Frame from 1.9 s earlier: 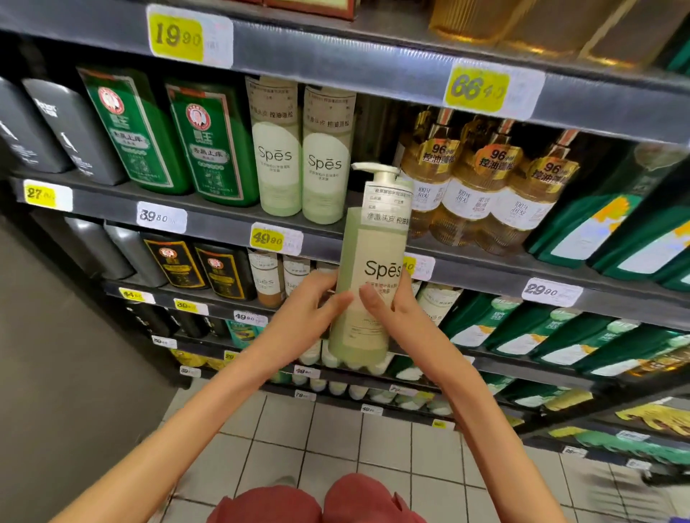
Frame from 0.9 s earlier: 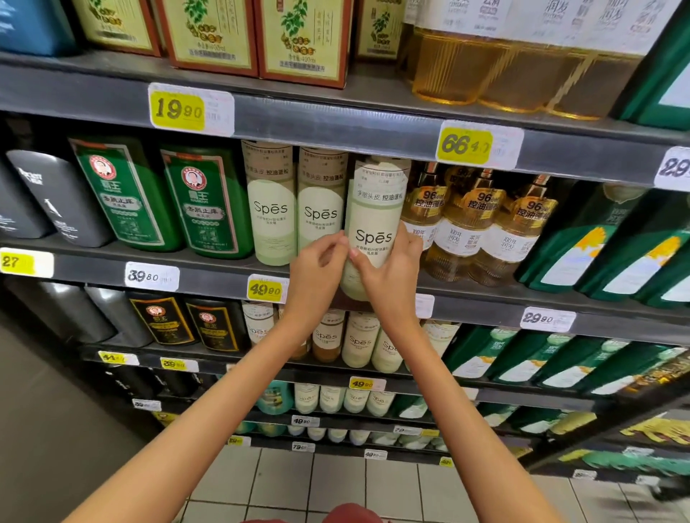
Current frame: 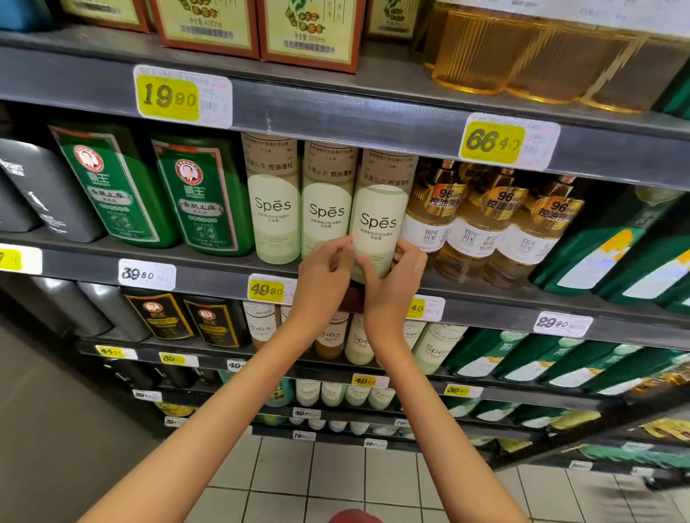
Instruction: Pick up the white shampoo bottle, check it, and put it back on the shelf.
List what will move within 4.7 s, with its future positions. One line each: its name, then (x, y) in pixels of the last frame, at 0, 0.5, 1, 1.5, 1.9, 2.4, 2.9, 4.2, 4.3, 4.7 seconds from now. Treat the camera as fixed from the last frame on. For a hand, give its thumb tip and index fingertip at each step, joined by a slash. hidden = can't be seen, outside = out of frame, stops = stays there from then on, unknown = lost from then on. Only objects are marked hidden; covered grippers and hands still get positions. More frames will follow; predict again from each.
pale green Spes pump bottle: (327, 203) (327, 203) (327, 203) (327, 203) (322, 207) (321, 212) (324, 224) (339, 351) (338, 350) (323, 364)
left hand: (347, 248)/(355, 238) (336, 249)/(345, 241) (295, 257)/(306, 244) (267, 258)/(275, 244) (249, 263)/(259, 247) (262, 266)/(271, 250) (262, 283)/(274, 266) (354, 419)/(325, 386) (356, 420)/(319, 377) (301, 406)/(356, 398)
right hand: (359, 253)/(391, 239) (359, 255)/(389, 242) (359, 231)/(380, 212) (311, 162)/(326, 185) (309, 173)/(329, 188) (289, 224)/(326, 165) (293, 239)/(335, 189) (328, 317)/(341, 312) (321, 322)/(350, 317) (347, 330)/(305, 331)

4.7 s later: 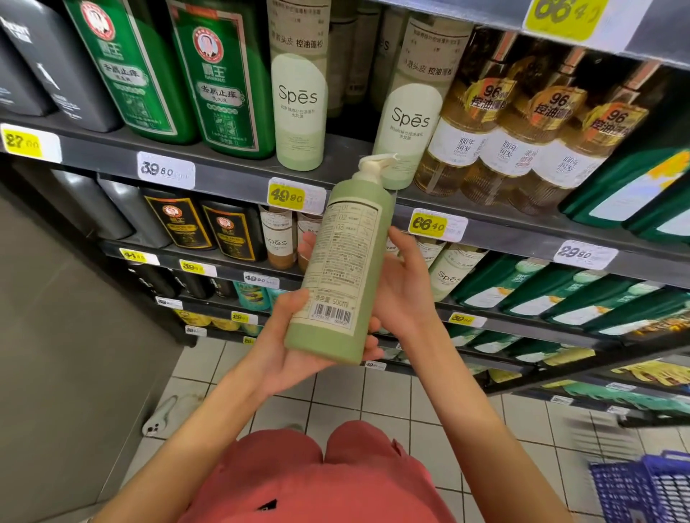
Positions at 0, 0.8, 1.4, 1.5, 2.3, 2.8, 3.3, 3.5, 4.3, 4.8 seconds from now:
pale green Spes pump bottle: (343, 264) (346, 263) (332, 262) (335, 260) (328, 262) (364, 163) (351, 121) (356, 121) (358, 107) (358, 105)
left hand: (324, 290)/(373, 295) (347, 291)/(357, 277) (339, 313)/(331, 265) (340, 317)/(329, 260) (352, 282)/(327, 269) (359, 207)/(354, 160) (333, 169)/(325, 111) (332, 168)/(324, 116) (334, 148)/(327, 123) (333, 143)/(325, 119)
right hand: (372, 225)/(327, 228) (344, 253)/(335, 246) (336, 300)/(343, 233) (332, 301)/(342, 236) (340, 263)/(318, 265) (359, 186)/(357, 172) (337, 145)/(365, 114) (337, 146)/(373, 115) (344, 134)/(379, 120) (345, 130)/(375, 121)

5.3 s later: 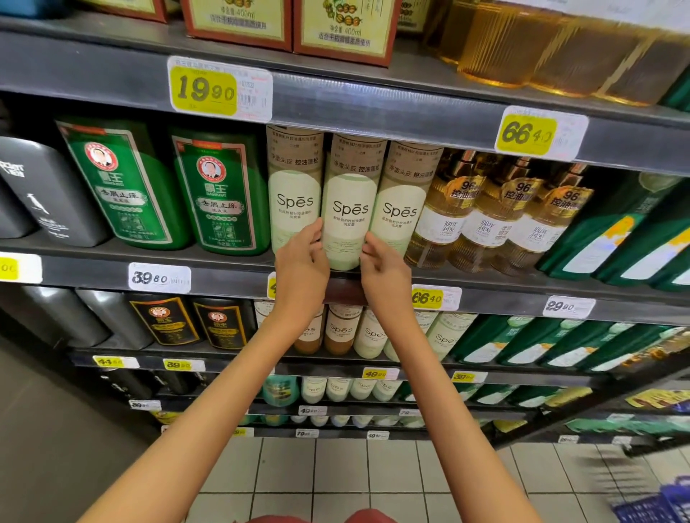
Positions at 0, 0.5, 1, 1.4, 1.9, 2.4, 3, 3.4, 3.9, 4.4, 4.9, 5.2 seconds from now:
pale green Spes pump bottle: (294, 192) (294, 192) (294, 192) (294, 192) (288, 196) (292, 202) (302, 327) (301, 346) (306, 333) (301, 315) (287, 310) (298, 318)
left hand: (313, 249)/(318, 219) (316, 255)/(320, 225) (293, 248)/(300, 228) (237, 249)/(243, 227) (221, 233)/(229, 211) (239, 253)/(243, 227) (316, 383)/(290, 341) (288, 392)/(324, 375) (294, 398)/(319, 358) (319, 361)/(283, 324) (287, 351)/(302, 318) (294, 364)/(294, 324)
right hand: (364, 255)/(365, 231) (356, 265)/(364, 230) (329, 220)/(334, 190) (287, 158)/(296, 171) (273, 169)/(291, 180) (260, 212)/(304, 159) (287, 276)/(299, 275) (315, 298)/(280, 296) (325, 270)/(285, 278) (294, 279)/(295, 268) (284, 318)/(276, 300) (299, 345)/(297, 304)

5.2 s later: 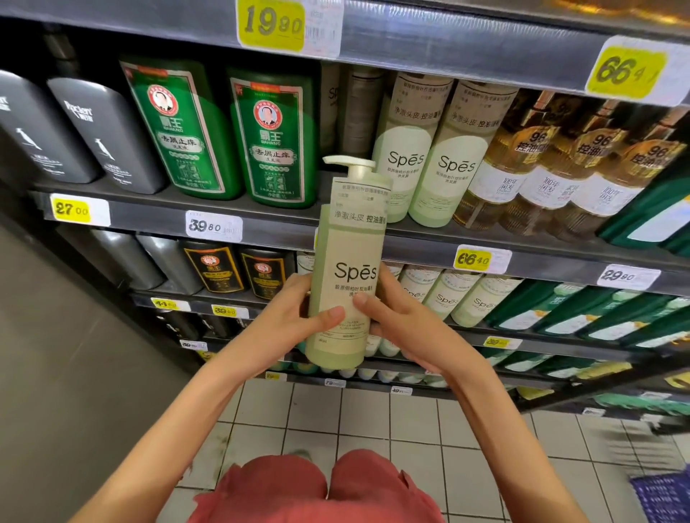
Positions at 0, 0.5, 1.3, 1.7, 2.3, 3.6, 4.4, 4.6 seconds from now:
pale green Spes pump bottle: (348, 270) (354, 270) (350, 302) (347, 224) (349, 172) (346, 151) stops
left hand: (348, 311)/(345, 274) (350, 323)/(349, 268) (356, 300)/(349, 298) (361, 259)/(344, 235) (345, 215)/(330, 172) (335, 199)/(321, 163) (329, 206)/(321, 184) (330, 202)/(321, 180)
right hand: (352, 294)/(347, 256) (345, 319)/(359, 255) (357, 297)/(332, 289) (346, 253)/(349, 210) (343, 211)/(375, 157) (353, 203)/(367, 185) (361, 232)/(360, 205) (362, 229)/(360, 201)

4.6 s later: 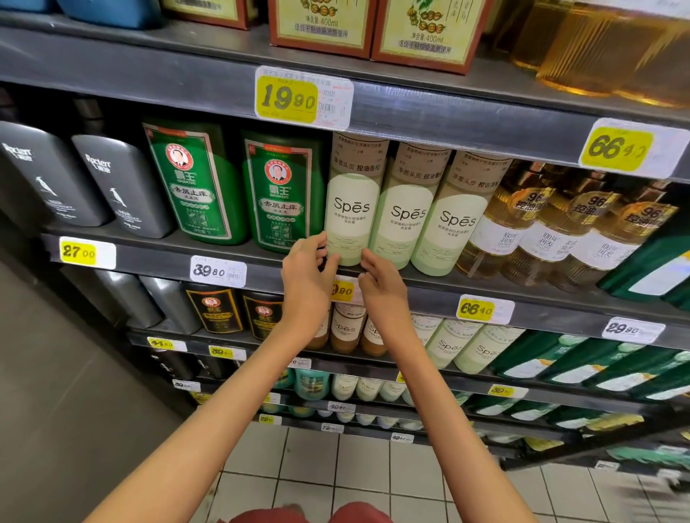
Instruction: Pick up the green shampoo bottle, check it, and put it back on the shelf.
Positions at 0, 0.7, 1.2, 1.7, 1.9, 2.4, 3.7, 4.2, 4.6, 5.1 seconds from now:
dark green Bawang shampoo bottle: (284, 191) (284, 191) (270, 193) (269, 196) (264, 193) (257, 194) (285, 333) (308, 332) (336, 342) (341, 354)
left hand: (333, 251)/(325, 229) (256, 253)/(259, 236) (216, 245)/(219, 227) (213, 247)/(215, 229) (211, 242)/(214, 223) (212, 250)/(215, 231) (255, 360)/(281, 325) (310, 370)/(317, 328) (308, 353)/(328, 343) (327, 369)/(331, 340)
right hand: (364, 277)/(363, 249) (291, 181)/(315, 153) (261, 158)/(290, 159) (257, 170)/(295, 162) (256, 166)/(288, 166) (234, 177)/(280, 156) (301, 303)/(298, 290) (349, 289)/(346, 286) (345, 307)/(328, 300) (350, 315)/(355, 289)

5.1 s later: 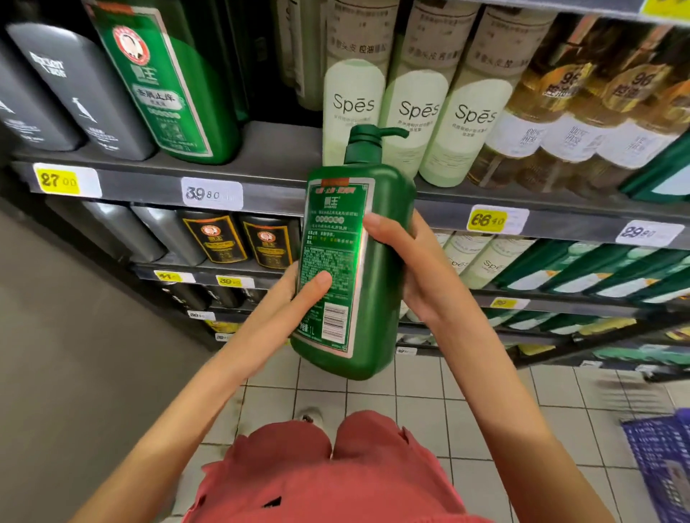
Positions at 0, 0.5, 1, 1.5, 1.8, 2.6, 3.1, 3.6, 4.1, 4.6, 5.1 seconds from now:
dark green Bawang shampoo bottle: (350, 267) (379, 296) (366, 357) (347, 334) (340, 325) (302, 284) (269, 137) (274, 112) (276, 105) (282, 99) (281, 95)
left hand: (338, 279)/(339, 255) (344, 328)/(390, 322) (365, 366)/(382, 342) (317, 385)/(339, 309) (310, 382)/(334, 296) (278, 285)/(293, 256) (238, 125)/(248, 111) (242, 109)/(239, 65) (251, 115)/(219, 70) (262, 143)/(231, 105) (263, 147)/(230, 109)
right hand: (358, 224)/(361, 200) (436, 254)/(407, 248) (375, 318)/(412, 314) (330, 372)/(367, 318) (326, 373)/(363, 306) (310, 285)/(327, 244) (267, 130)/(290, 92) (275, 117)/(312, 60) (279, 113)/(316, 78) (287, 151)/(313, 126) (295, 157)/(313, 132)

